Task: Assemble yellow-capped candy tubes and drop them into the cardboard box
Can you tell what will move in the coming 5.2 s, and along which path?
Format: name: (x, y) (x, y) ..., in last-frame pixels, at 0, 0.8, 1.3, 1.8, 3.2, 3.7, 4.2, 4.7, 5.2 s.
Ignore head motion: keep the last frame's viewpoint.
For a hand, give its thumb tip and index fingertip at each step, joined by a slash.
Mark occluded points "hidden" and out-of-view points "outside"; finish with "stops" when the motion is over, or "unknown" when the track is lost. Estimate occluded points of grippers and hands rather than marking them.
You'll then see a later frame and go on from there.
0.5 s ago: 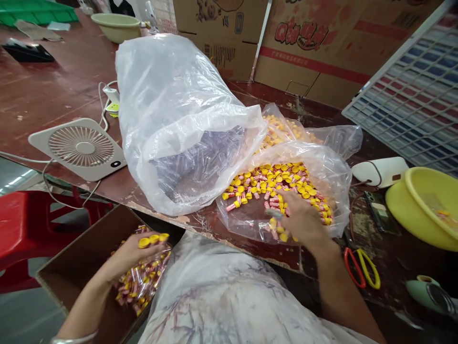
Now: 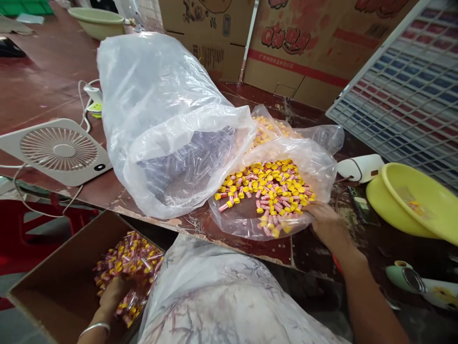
bunch of yellow-capped candy tubes: hidden hidden hidden (216, 200) (199, 171) (220, 222) (224, 220) (188, 171) (197, 205)
right hand: (318, 217)/(302, 210) (313, 242)/(286, 221) (268, 210)/(257, 208) (251, 202)/(252, 191) (291, 238)/(274, 222) (281, 222)/(266, 215) (236, 228)/(232, 205) (281, 231)/(262, 223) (267, 216)/(261, 207)

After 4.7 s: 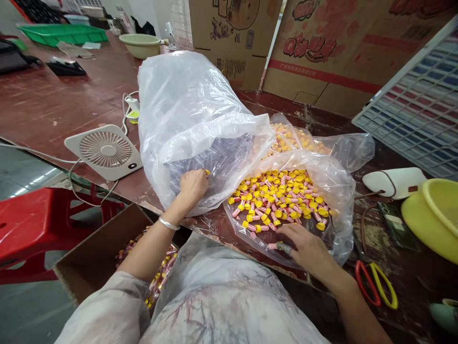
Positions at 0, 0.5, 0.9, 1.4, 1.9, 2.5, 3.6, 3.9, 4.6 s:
bunch of yellow-capped candy tubes: (206, 173) (214, 206) (234, 219) (176, 244) (149, 237) hidden hidden hidden hidden
bunch of yellow-capped candy tubes: hidden hidden hidden hidden hidden (212, 187) (198, 178) (205, 186) (232, 215)
left hand: (207, 178)/(202, 177) (228, 215)/(221, 215) (247, 230)/(244, 227) (186, 257)/(182, 253) (162, 241)/(153, 247) (218, 191)/(216, 183) (199, 178)/(192, 179) (198, 184)/(194, 184) (250, 223)/(246, 217)
right hand: (295, 242)/(276, 231) (281, 224)/(276, 214) (246, 231)/(245, 204) (280, 226)/(271, 210) (309, 236)/(296, 224) (278, 215)/(278, 200) (308, 222)/(297, 213) (298, 227)/(281, 214) (264, 200)/(266, 191)

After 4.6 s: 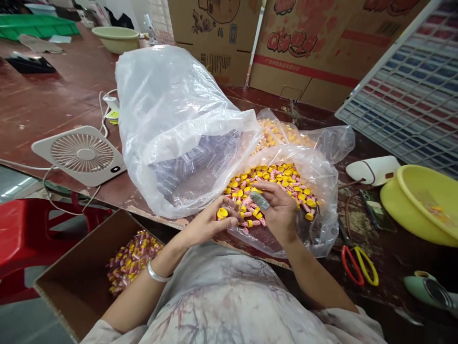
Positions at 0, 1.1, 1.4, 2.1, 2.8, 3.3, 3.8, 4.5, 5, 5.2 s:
bunch of yellow-capped candy tubes: (223, 213) (188, 195) (182, 192) (210, 205) (226, 211) (200, 232) hidden hidden hidden hidden
bunch of yellow-capped candy tubes: hidden hidden hidden hidden hidden hidden hidden (185, 197) (233, 214) (235, 213)
left hand: (240, 220)/(237, 213) (167, 188)/(168, 190) (181, 191)/(185, 191) (226, 208)/(226, 202) (244, 222)/(239, 214) (209, 244)/(206, 237) unknown
right hand: (254, 196)/(256, 187) (301, 229)/(285, 214) (285, 223)/(272, 212) (293, 214)/(286, 204) (244, 218)/(238, 207) (234, 238)/(226, 213) (280, 223)/(267, 212) (269, 219)/(271, 206) (248, 215)/(247, 203) (238, 224)/(234, 203)

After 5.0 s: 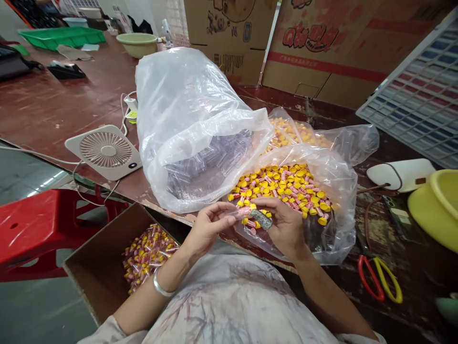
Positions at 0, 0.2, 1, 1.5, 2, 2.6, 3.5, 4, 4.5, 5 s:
bunch of yellow-capped candy tubes: (240, 213) (242, 212) (184, 183) (207, 199) (234, 225) (189, 182) (234, 211) (169, 229) hidden hidden
left hand: (237, 219)/(236, 209) (249, 227)/(251, 217) (182, 183)/(175, 177) (219, 203)/(219, 195) (238, 220)/(249, 214) (189, 185)/(196, 181) (247, 217)/(241, 217) (184, 238)/(181, 233) unknown
right hand: (256, 215)/(254, 203) (245, 223)/(241, 203) (286, 223)/(273, 214) (271, 210)/(275, 208) (244, 228)/(240, 203) (289, 210)/(280, 198) (243, 229)/(241, 205) (277, 214)/(280, 196) (299, 208)/(293, 191) (293, 214)/(279, 199)

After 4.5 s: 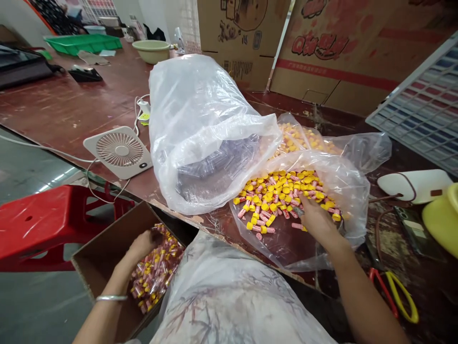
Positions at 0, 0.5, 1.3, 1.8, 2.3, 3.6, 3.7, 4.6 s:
bunch of yellow-capped candy tubes: hidden hidden (236, 207) (254, 213) (194, 189) (244, 216) (246, 215) (208, 190)
right hand: (307, 214)/(300, 196) (301, 219)/(287, 204) (287, 211)/(287, 201) (257, 220)/(251, 199) (301, 246)/(297, 238) (255, 229)/(253, 209) (252, 232)/(253, 207) (304, 223)/(297, 215)

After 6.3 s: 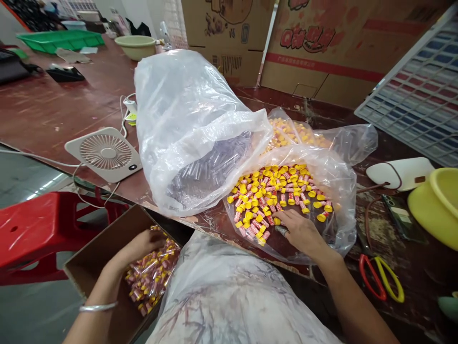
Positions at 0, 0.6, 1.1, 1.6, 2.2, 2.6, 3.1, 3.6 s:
bunch of yellow-capped candy tubes: hidden (215, 177) (240, 212) (242, 208) (209, 185) (234, 214) (231, 196) (212, 176)
left hand: (172, 242)/(166, 243) (221, 179)/(218, 177) (246, 223)/(241, 212) (251, 214)/(250, 210) (216, 185)/(220, 180) (252, 219)/(251, 217) (239, 203)/(237, 199) (207, 178)/(207, 179)
right hand: (291, 228)/(273, 219) (281, 211)/(278, 200) (254, 210)/(251, 198) (245, 218)/(241, 197) (287, 211)/(283, 204) (262, 215)/(251, 204) (254, 219)/(258, 188) (282, 222)/(271, 211)

